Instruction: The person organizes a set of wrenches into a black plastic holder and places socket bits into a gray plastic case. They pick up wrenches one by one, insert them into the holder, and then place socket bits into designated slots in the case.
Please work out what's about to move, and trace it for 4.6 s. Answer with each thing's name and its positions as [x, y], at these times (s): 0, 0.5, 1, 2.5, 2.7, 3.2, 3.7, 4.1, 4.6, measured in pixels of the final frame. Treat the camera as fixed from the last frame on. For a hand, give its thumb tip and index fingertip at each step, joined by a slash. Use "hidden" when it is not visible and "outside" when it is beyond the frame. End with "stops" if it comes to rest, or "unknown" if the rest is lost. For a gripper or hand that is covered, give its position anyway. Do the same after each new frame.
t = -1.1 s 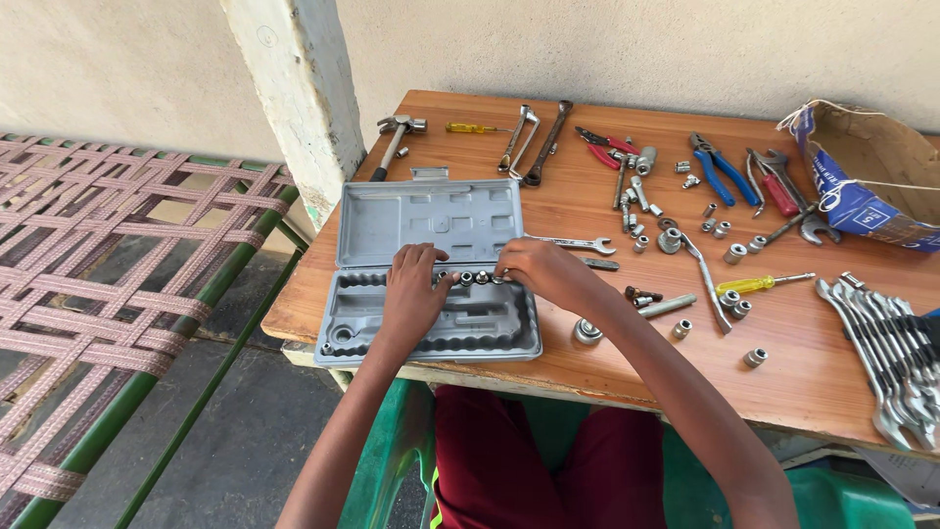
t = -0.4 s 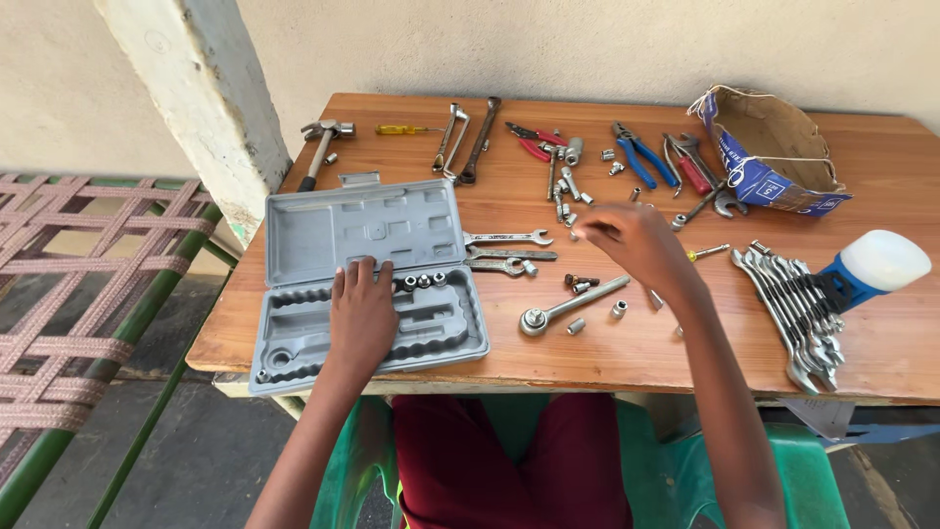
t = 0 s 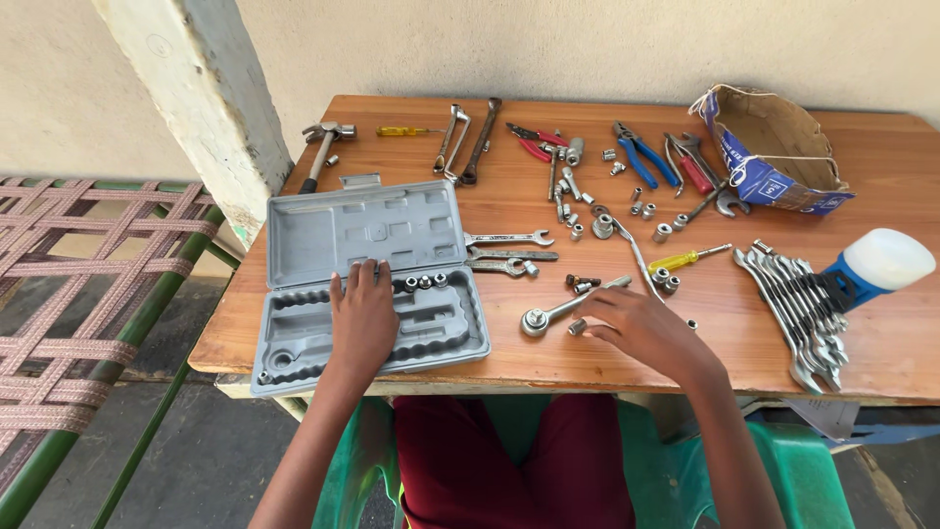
small chrome socket: [576, 328] [535, 294] [440, 265] [472, 324] stops
left hand: [378, 302]/[380, 260] [384, 298]/[383, 268] [360, 309]/[364, 267] [305, 305]/[269, 247] [302, 310]/[277, 250] [296, 314]/[266, 235] [300, 300]/[252, 234] [298, 300]/[264, 239] [297, 300]/[272, 249]
right hand: [587, 330]/[576, 311] [545, 306]/[538, 288] [443, 273]/[435, 255] [512, 312]/[496, 301] [592, 302]/[585, 288] [695, 299]/[695, 296] [640, 330]/[652, 326] [630, 332]/[649, 308] [626, 342]/[644, 326]

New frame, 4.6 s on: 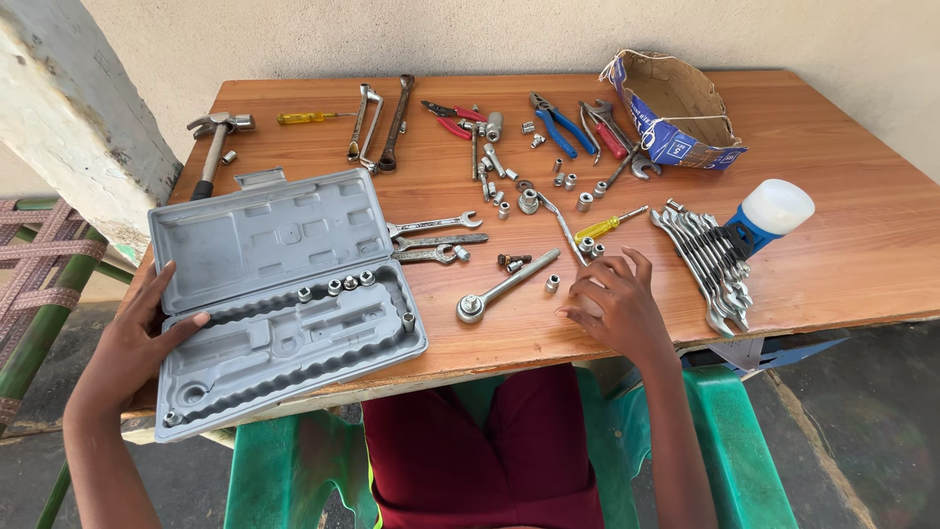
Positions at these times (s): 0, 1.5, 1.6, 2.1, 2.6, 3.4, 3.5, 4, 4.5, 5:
gray plastic socket case: [279, 294] [290, 290] [300, 286] [298, 290] [290, 293] [288, 288] stops
small chrome socket: [498, 197] [498, 197] [498, 197] [498, 197] [497, 203] [370, 323] [369, 325] [367, 323] [365, 320] [409, 292]
left hand: [210, 321]/[171, 267] [208, 317]/[187, 275] [218, 315]/[194, 272] [218, 320]/[195, 275] [209, 319]/[190, 276] [206, 318]/[186, 275] [206, 316]/[186, 273] [208, 317]/[186, 272] [188, 305]/[156, 263] [404, 338]/[398, 325]
right hand: [562, 317]/[577, 298] [485, 196]/[502, 186] [488, 199]/[509, 190] [499, 200]/[518, 188] [504, 200]/[515, 193] [397, 314]/[386, 309] [398, 314]/[389, 308] [399, 317]/[389, 313] [395, 317]/[384, 308] [451, 283]/[439, 268]

